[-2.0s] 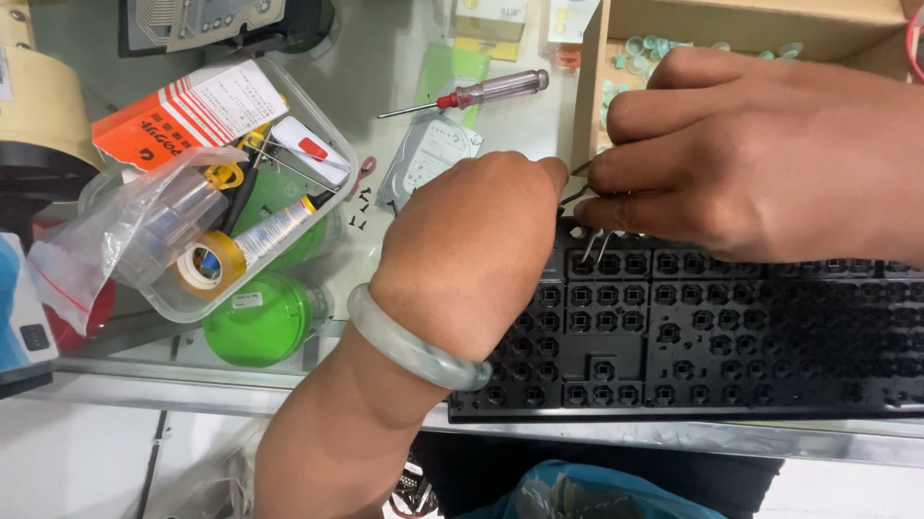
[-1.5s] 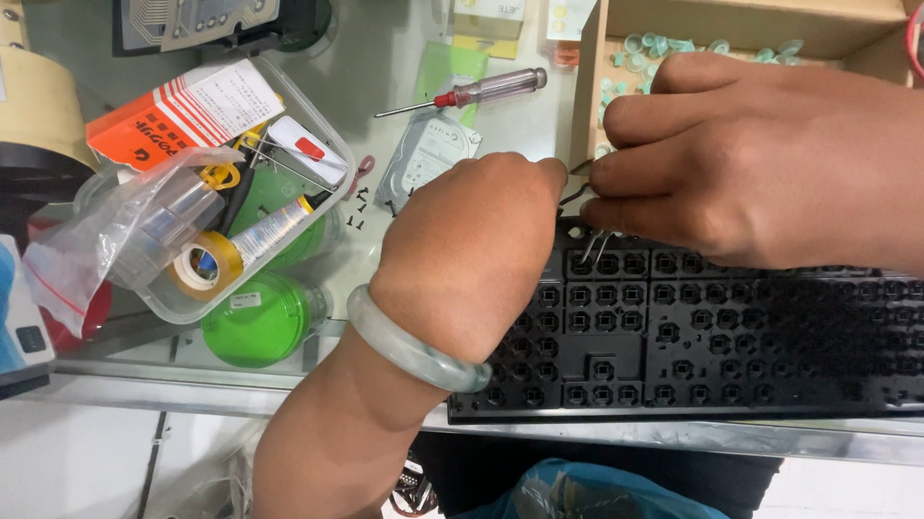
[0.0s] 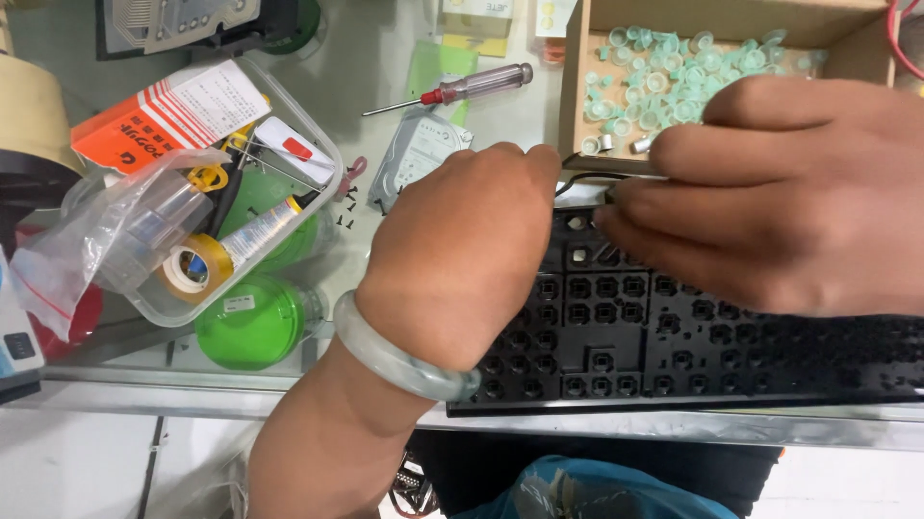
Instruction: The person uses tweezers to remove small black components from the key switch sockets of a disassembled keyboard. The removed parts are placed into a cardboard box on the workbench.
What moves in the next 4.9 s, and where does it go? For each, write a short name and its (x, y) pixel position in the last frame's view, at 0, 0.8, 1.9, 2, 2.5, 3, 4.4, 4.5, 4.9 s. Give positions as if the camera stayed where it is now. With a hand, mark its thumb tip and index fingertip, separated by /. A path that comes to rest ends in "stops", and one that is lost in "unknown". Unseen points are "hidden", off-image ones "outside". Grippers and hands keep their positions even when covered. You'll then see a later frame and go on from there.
black keyboard frame: (722, 314) (762, 315) (824, 251) (804, 249) (784, 286) (793, 302) (762, 334) (761, 341) (736, 333)
metal tweezers: (616, 242) outside hidden hidden hidden outside (688, 266) (665, 256) (654, 240)
left hand: (488, 220)/(519, 217) (568, 146)/(574, 163) (480, 170)/(476, 176) (477, 174)/(474, 180) (571, 129)/(549, 141) (585, 114)/(602, 144) (571, 241)/(618, 221) (616, 259)/(626, 241) (612, 246)/(607, 256)
right hand: (640, 208)/(612, 197) (681, 476)/(724, 423) (742, 373)/(734, 377) (707, 343)/(708, 339) (667, 320)/(661, 293) (642, 502)/(571, 442) (752, 248)/(718, 253) (744, 234)/(682, 232) (673, 258)/(637, 246)

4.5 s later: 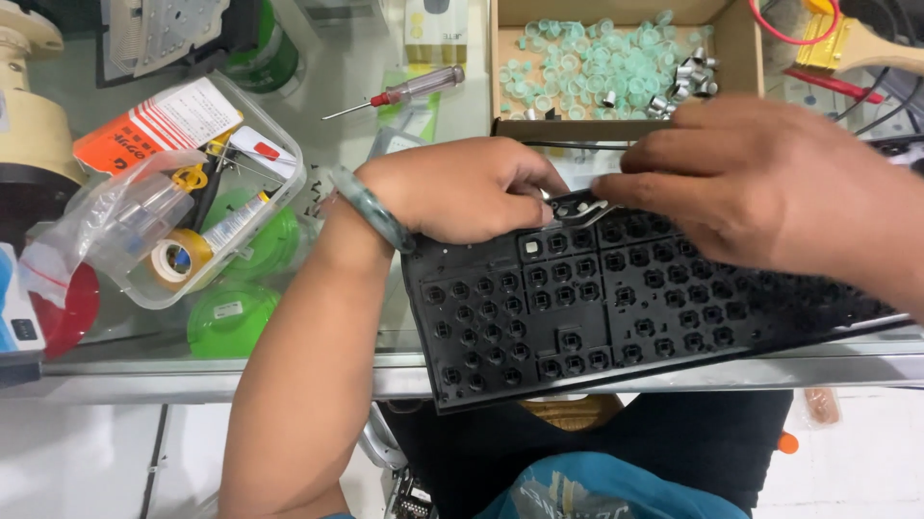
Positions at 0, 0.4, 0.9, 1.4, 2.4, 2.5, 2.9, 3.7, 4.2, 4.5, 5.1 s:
black keyboard frame: (693, 274) (671, 270) (648, 265) (644, 266) stops
metal tweezers: (599, 208) (584, 191) (570, 163) (573, 157) (568, 182) (567, 181) (563, 183) (563, 188) (564, 192) (563, 194) (571, 198)
left hand: (552, 211)/(569, 203) (550, 203)/(554, 220) (540, 208)/(537, 225) (538, 211)/(554, 222) (524, 218)/(502, 203) (528, 218)/(516, 222) (521, 219)/(506, 214) (521, 222)/(507, 218) (518, 221)/(501, 209) (523, 225)/(507, 219) (527, 225)/(502, 203)
right hand: (666, 180)/(608, 181) (604, 206)/(568, 196) (578, 194)/(537, 184) (582, 193)/(538, 185) (609, 199)/(539, 201) (611, 201)/(535, 203) (596, 200)/(531, 199) (601, 206)/(530, 202) (602, 203)/(528, 204) (608, 208)/(537, 212) (618, 217)/(539, 204)

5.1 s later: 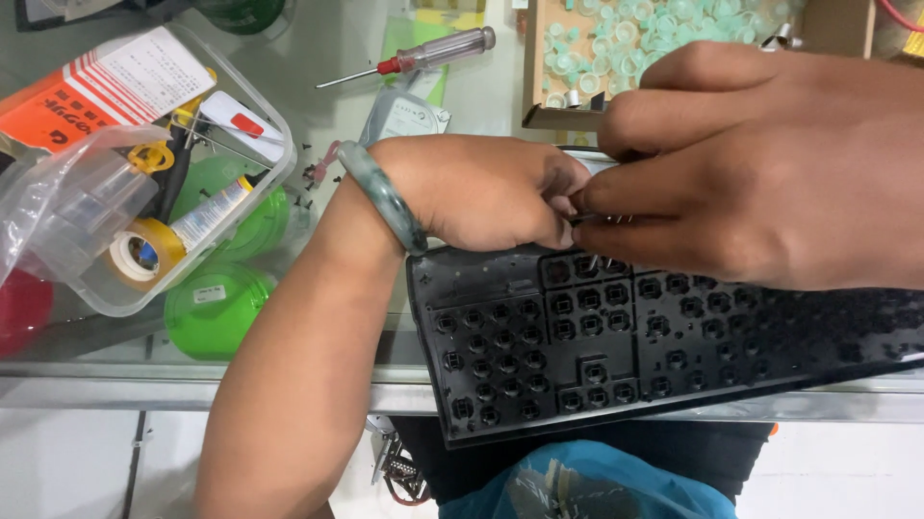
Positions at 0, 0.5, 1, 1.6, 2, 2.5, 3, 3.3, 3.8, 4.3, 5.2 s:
black keyboard frame: (700, 308) (699, 310) (697, 311) (699, 310) (701, 306) (705, 308) (774, 325) (803, 329) (802, 313) (787, 312) (733, 309)
metal tweezers: (621, 213) (612, 217) (608, 218) (713, 284) (783, 328) (870, 383) (782, 282) (837, 291) (839, 267) (881, 247) (706, 172)
left hand: (563, 239)/(538, 215) (556, 239)/(536, 225) (552, 237)/(540, 230) (559, 236)/(552, 247) (564, 236)/(592, 254) (583, 255)/(607, 225) (585, 282)/(604, 253) (630, 259)/(630, 256) (659, 72)/(664, 65) (624, 253)/(639, 208) (622, 250)/(637, 228)
right hand: (673, 239)/(583, 220) (629, 232)/(573, 217) (618, 224)/(576, 207) (618, 245)/(585, 214) (664, 246)/(606, 228) (762, 299)/(853, 338) (718, 242)/(703, 199) (769, 230)/(749, 220) (777, 206)/(765, 193) (788, 214)/(833, 143) (691, 232)/(670, 224)

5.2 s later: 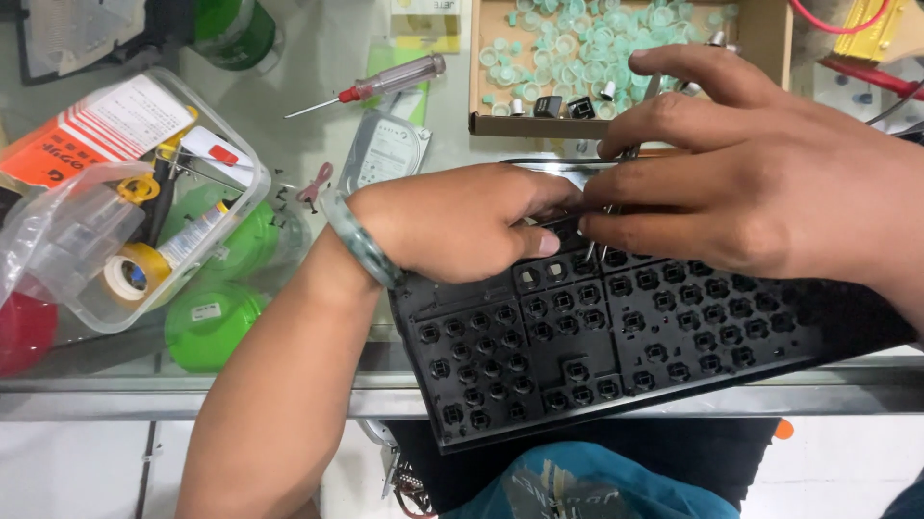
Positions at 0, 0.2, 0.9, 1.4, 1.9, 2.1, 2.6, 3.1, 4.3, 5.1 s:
black keyboard frame: (671, 296) (674, 296) (672, 312) (672, 312) (673, 316) (672, 313) (678, 313) (692, 322) (696, 319) (685, 305)
metal tweezers: (624, 166) (626, 169) (604, 179) (601, 181) (590, 180) (588, 173) (698, 148) (607, 164) (721, 77) (646, 219)
black keycap: hidden hidden hidden hidden hidden hidden hidden hidden (594, 134) (569, 17)
left hand: (562, 244)/(583, 224) (562, 245)/(580, 223) (564, 247)/(602, 222) (562, 246)/(591, 226) (564, 249)/(571, 241) (563, 250)/(576, 239) (564, 253)/(590, 208) (556, 260)/(585, 221) (556, 250)/(544, 255) (587, 223)/(596, 207)
right hand: (619, 222)/(595, 215) (616, 231)/(599, 218) (630, 230)/(575, 221) (601, 229)/(595, 226) (578, 240)/(573, 225) (597, 238)/(588, 230) (706, 155)/(657, 95) (614, 175)/(584, 185) (621, 105)/(589, 122) (698, 198)/(659, 187)

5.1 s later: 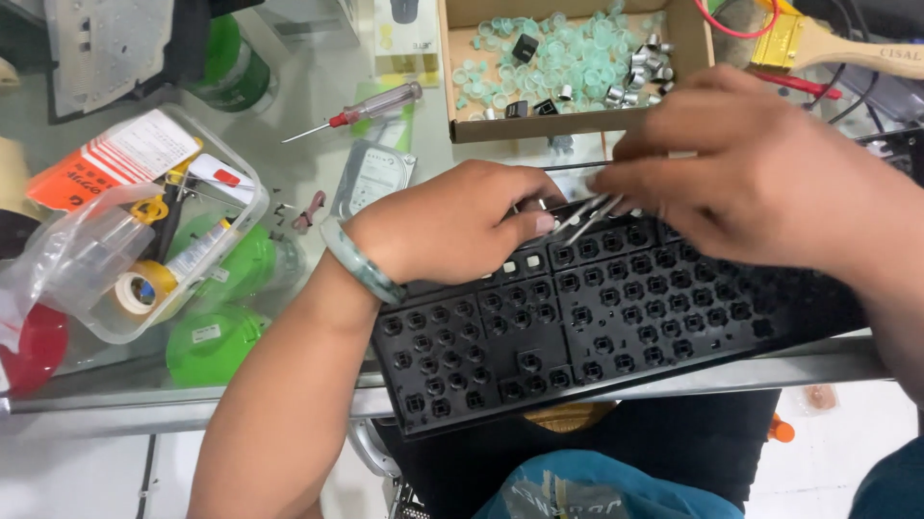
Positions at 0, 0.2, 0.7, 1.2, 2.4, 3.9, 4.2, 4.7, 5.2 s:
black keyboard frame: (642, 285) (637, 283) (645, 283) (645, 277) (657, 277) (674, 288) (676, 284) (685, 268) (678, 270)
metal tweezers: (599, 211) (608, 214) (664, 262) (596, 309) (585, 300) (622, 202) (634, 190) (636, 159) (657, 284)
black keycap: hidden hidden hidden hidden hidden hidden (527, 136) (485, 67) (485, 67)
left hand: (550, 218)/(560, 207) (548, 218)/(555, 207) (541, 219)/(548, 211) (544, 219)/(550, 211) (547, 218)/(549, 214) (577, 243)/(582, 224) (529, 131)/(553, 108) (576, 205)/(578, 153) (579, 235)/(586, 209)
right hand: (640, 189)/(607, 182) (631, 220)/(592, 204) (656, 276)/(666, 260) (592, 310)/(601, 291) (581, 305)/(593, 286) (639, 213)/(651, 198) (653, 201)/(667, 191) (655, 167)/(669, 157) (655, 297)/(677, 282)

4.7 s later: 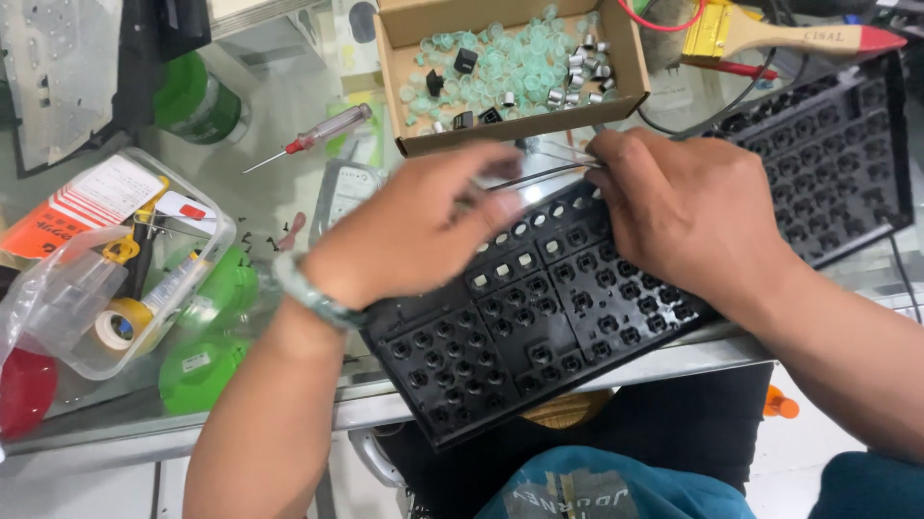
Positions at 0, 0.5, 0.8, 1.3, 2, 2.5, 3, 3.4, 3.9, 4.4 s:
black keyboard frame: (638, 257) (631, 259) (634, 252) (637, 247) (637, 252) (633, 259) (635, 266) (635, 269) (630, 276) (618, 272)
metal tweezers: (580, 156) (614, 274) (610, 277) (607, 286) (601, 288) (595, 283) (649, 143) (534, 156) (555, 103) (646, 183)
black keycap: hidden hidden hidden hidden hidden hidden hidden (520, 177) (526, 125) (529, 48)
left hand: (521, 207)/(525, 156) (532, 234)/(542, 208) (532, 231)/(546, 209) (534, 233)/(567, 183) (537, 237)/(570, 195) (536, 239)/(570, 198) (532, 240)/(569, 192) (515, 248)/(569, 204) (508, 243)/(568, 203) (521, 224)/(537, 198)
right hand: (599, 162)/(610, 151) (613, 287)/(632, 270) (611, 283)/(622, 274) (603, 295)/(616, 275) (600, 297)/(608, 279) (598, 295)/(602, 293) (650, 169)/(669, 136) (545, 169)/(554, 174) (521, 126)/(522, 132) (646, 207)/(662, 172)

